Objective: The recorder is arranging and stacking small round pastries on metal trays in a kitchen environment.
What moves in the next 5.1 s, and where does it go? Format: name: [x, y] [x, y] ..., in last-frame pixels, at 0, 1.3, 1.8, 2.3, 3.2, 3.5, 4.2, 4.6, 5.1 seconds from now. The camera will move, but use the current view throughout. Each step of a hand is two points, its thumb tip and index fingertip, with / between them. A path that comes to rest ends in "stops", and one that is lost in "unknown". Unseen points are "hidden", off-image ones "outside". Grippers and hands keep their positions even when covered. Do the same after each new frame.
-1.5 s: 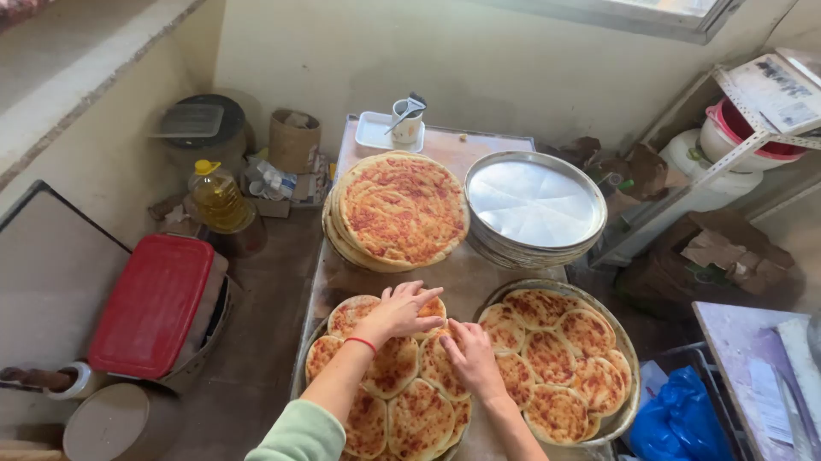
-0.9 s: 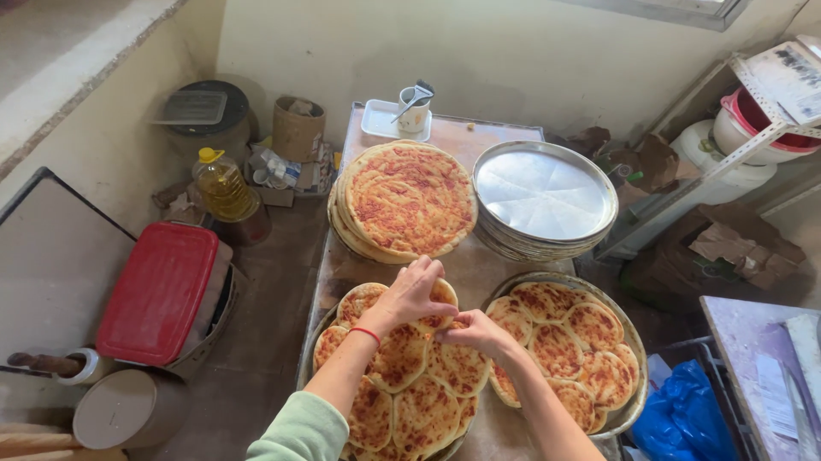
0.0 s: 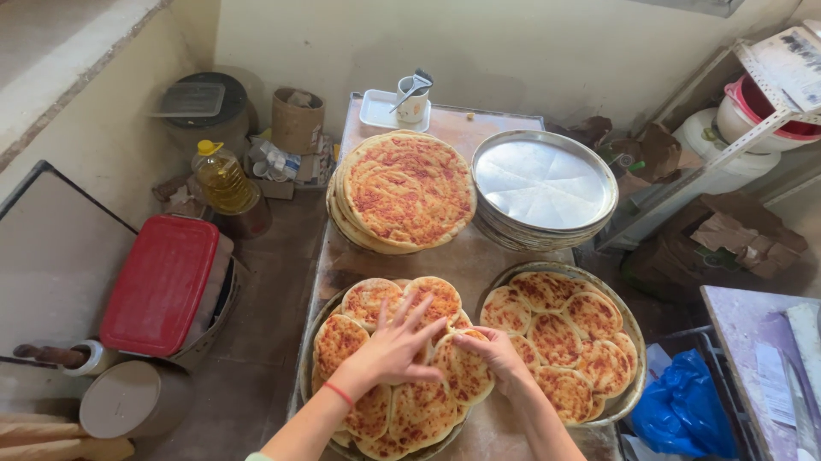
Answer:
small round tomato pastry: [464, 365] [500, 445] [500, 445] [500, 445] [500, 445] [500, 445] hidden hidden hidden
small round tomato pastry: [432, 302] [444, 332] [451, 319] [457, 325] [465, 345] [471, 353] outside stops
small round tomato pastry: [423, 411] [423, 411] [423, 411] [423, 411] [423, 411] [423, 411] [423, 411] [410, 426] [447, 385]
small round tomato pastry: [373, 302] [364, 323] [385, 310] [395, 311] [388, 299] [388, 299] [388, 299] [388, 299] hidden
small round tomato pastry: [400, 355] [400, 355] [400, 355] [400, 355] [408, 359] [411, 368] [407, 365] [397, 372] [400, 340]
left hand: [440, 380]/[446, 317] [398, 327]/[391, 293] [409, 325]/[414, 297] [411, 322]/[413, 291] [441, 353]/[434, 331] [439, 344]/[430, 341] [406, 383]/[421, 333] [397, 412]/[432, 368] [421, 347]/[429, 332]
right hand: [457, 338]/[452, 337] [404, 311]/[397, 288] [423, 330]/[423, 314] [428, 326]/[426, 318] [451, 319]/[450, 319] [461, 322]/[459, 322] [495, 426]/[505, 404] [410, 401]/[424, 386] [424, 365]/[422, 350]

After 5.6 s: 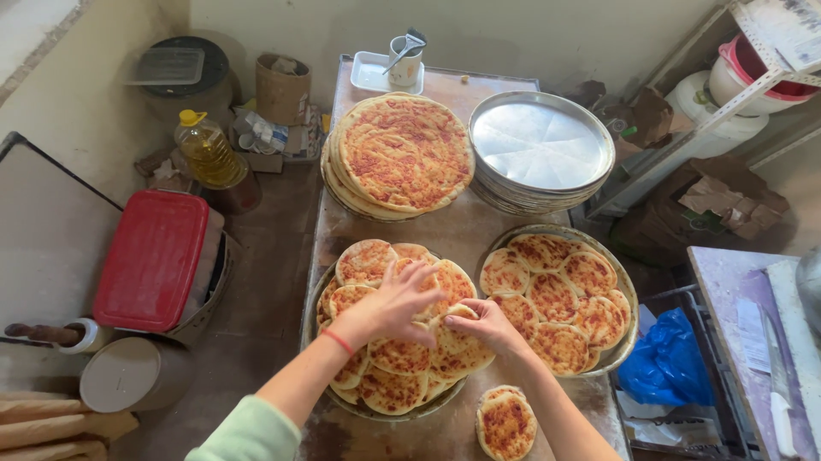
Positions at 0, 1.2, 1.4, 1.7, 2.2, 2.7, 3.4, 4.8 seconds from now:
small round tomato pastry: [459, 341] [498, 419] stops
small round tomato pastry: hidden hidden hidden [421, 300] [435, 302] [440, 293] [455, 321] [445, 343]
small round tomato pastry: [355, 302] [355, 302] [355, 302] [363, 320] [371, 305] [371, 301] [395, 342] [378, 347]
small round tomato pastry: [405, 307] [402, 284] [402, 284] [374, 258] [390, 256] [380, 245] [402, 282] [404, 278]
left hand: [432, 345]/[448, 293] [382, 304]/[370, 255] [378, 280]/[350, 235] [377, 249]/[372, 241] [387, 268]/[395, 261] [374, 256]/[384, 250] [404, 305]/[404, 274] [407, 311]/[414, 282]
right hand: [447, 320]/[443, 314] [494, 386]/[509, 360] [430, 292]/[442, 269] [393, 276]/[400, 259] [412, 295]/[405, 284] [426, 281]/[423, 277] [447, 292]/[440, 283] [419, 336]/[415, 332]

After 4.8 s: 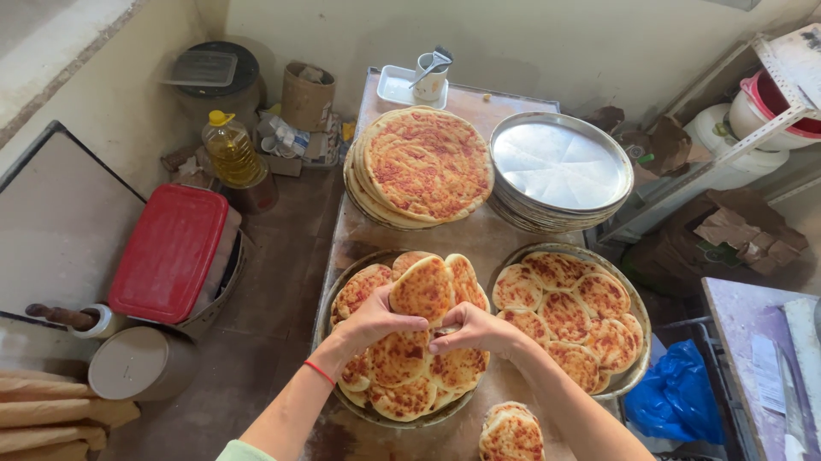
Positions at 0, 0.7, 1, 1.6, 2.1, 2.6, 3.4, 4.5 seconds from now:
small round tomato pastry: [458, 359] [462, 378] [509, 438] [524, 455] [524, 455] [524, 455] hidden hidden
small round tomato pastry: [464, 282] [428, 253] [445, 264] [511, 367] [506, 374] [503, 401] outside outside
small round tomato pastry: [399, 355] [403, 337] [410, 352] [408, 397] [411, 395] [412, 391] [483, 412] [513, 418]
small round tomato pastry: [422, 291] [396, 273] [403, 281] [455, 347] [444, 350] [448, 347] [468, 341] [473, 343]
left hand: [424, 324]/[432, 295] [409, 299]/[406, 275] [411, 310]/[412, 286] [440, 353]/[455, 339] [449, 336]/[462, 328] [455, 329]/[469, 322] [452, 314]/[473, 312] [491, 359]/[488, 341]
right hand: [433, 349]/[428, 345] [465, 352]/[458, 352] [523, 413]/[520, 405] [493, 364]/[479, 323] [483, 360]/[469, 346] [479, 387]/[468, 373] [521, 405]/[521, 373] [513, 385]/[511, 379]

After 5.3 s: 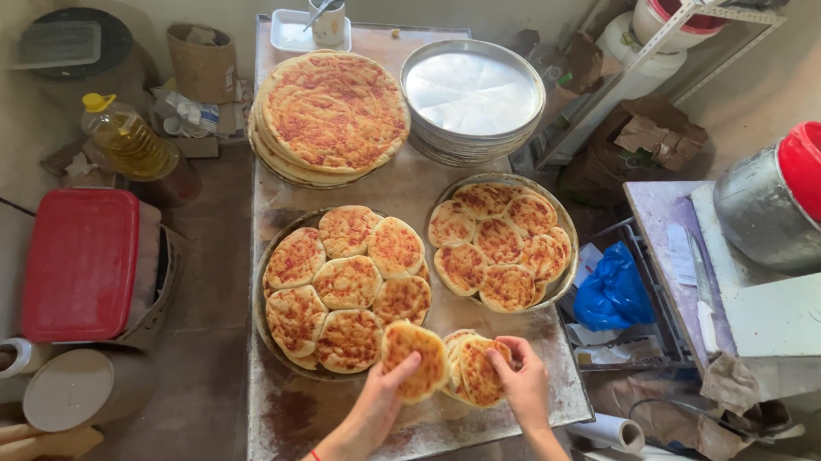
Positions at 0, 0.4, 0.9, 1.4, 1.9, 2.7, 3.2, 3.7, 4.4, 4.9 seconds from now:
small round tomato pastry: [481, 371] [482, 374] [484, 384] [511, 355] [508, 347] [516, 351] stops
small round tomato pastry: [414, 359] [443, 372] [460, 363] [439, 365] [483, 387] [473, 359] [442, 375] stops
left hand: [418, 356]/[425, 348] [435, 363]/[452, 353] [454, 354]/[469, 352] [431, 352]/[459, 337] [480, 382]/[503, 378] [477, 359]/[485, 358] [419, 360]/[413, 333] [359, 243]/[361, 192] [358, 244]/[355, 205] [359, 245]/[357, 195]
right hand: [490, 351]/[498, 341] [494, 354]/[489, 340] [494, 365]/[494, 344] [554, 352]/[523, 337] [580, 357]/[547, 340] [587, 346]/[585, 330] [430, 270]/[437, 250] [376, 224]/[377, 221] [384, 245]/[376, 238] [397, 244]/[395, 242]

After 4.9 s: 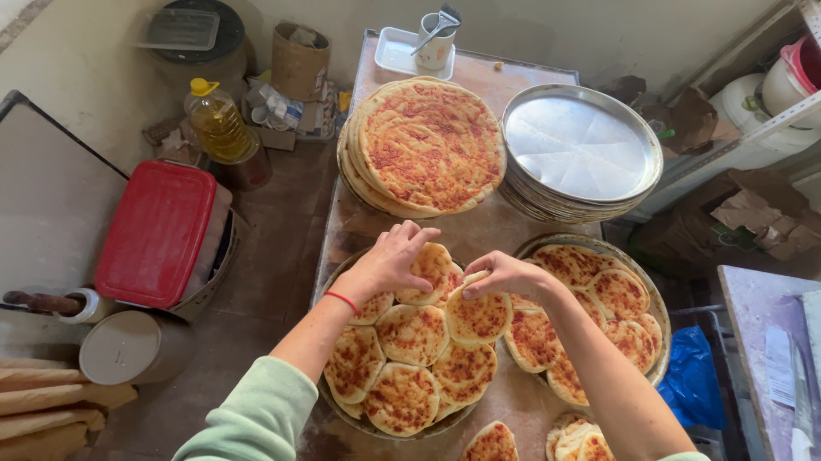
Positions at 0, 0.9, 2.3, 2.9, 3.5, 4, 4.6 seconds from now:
small round tomato pastry: [478, 311] [510, 322] [488, 453] [488, 453] [488, 453] hidden hidden
small round tomato pastry: [464, 368] [464, 368] [458, 367] [459, 371] [464, 397] [495, 448] outside
left hand: [427, 292]/[435, 237] [460, 362]/[456, 336] [420, 359]/[444, 324] [421, 355]/[439, 328] [421, 355]/[443, 322] [423, 354]/[441, 313] [373, 338]/[355, 297]
right hand: [466, 297]/[462, 291] [519, 300]/[509, 296] [449, 346]/[459, 320] [447, 353]/[452, 346] [466, 372]/[465, 371] [515, 423]/[519, 415] [415, 378]/[437, 359]

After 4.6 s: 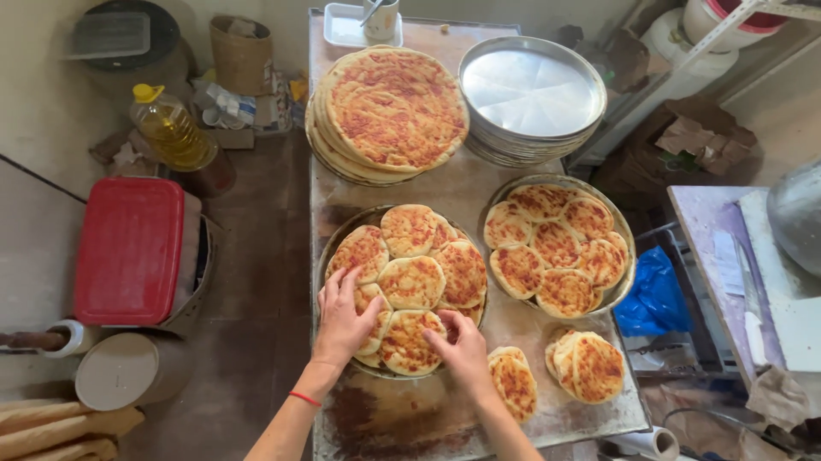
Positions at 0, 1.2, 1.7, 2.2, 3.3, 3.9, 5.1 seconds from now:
small round tomato pastry: [412, 342] [478, 328] [488, 340] [515, 369] [513, 394] [513, 394] hidden
small round tomato pastry: [368, 318] [423, 332] [427, 334] [426, 329] [461, 316] [471, 333] [526, 388]
small round tomato pastry: [358, 255] [372, 277] [370, 276] stops
small round tomato pastry: [409, 230] [407, 221] [417, 210] [432, 221] stops
small round tomato pastry: [412, 282] [435, 265] [437, 265] [434, 261] [434, 261] [410, 329] [403, 320]
left hand: [381, 300]/[357, 266] [447, 296]/[469, 269] [452, 309]/[473, 279] [452, 307]/[470, 272] [399, 325]/[387, 297] [439, 334]/[448, 283] [516, 390]/[509, 345]
right hand: [426, 329]/[443, 310] [473, 305]/[470, 305] [507, 321]/[501, 319] [554, 354]/[554, 348] [447, 292]/[450, 292] [464, 307]/[464, 313] [553, 376]/[543, 358]

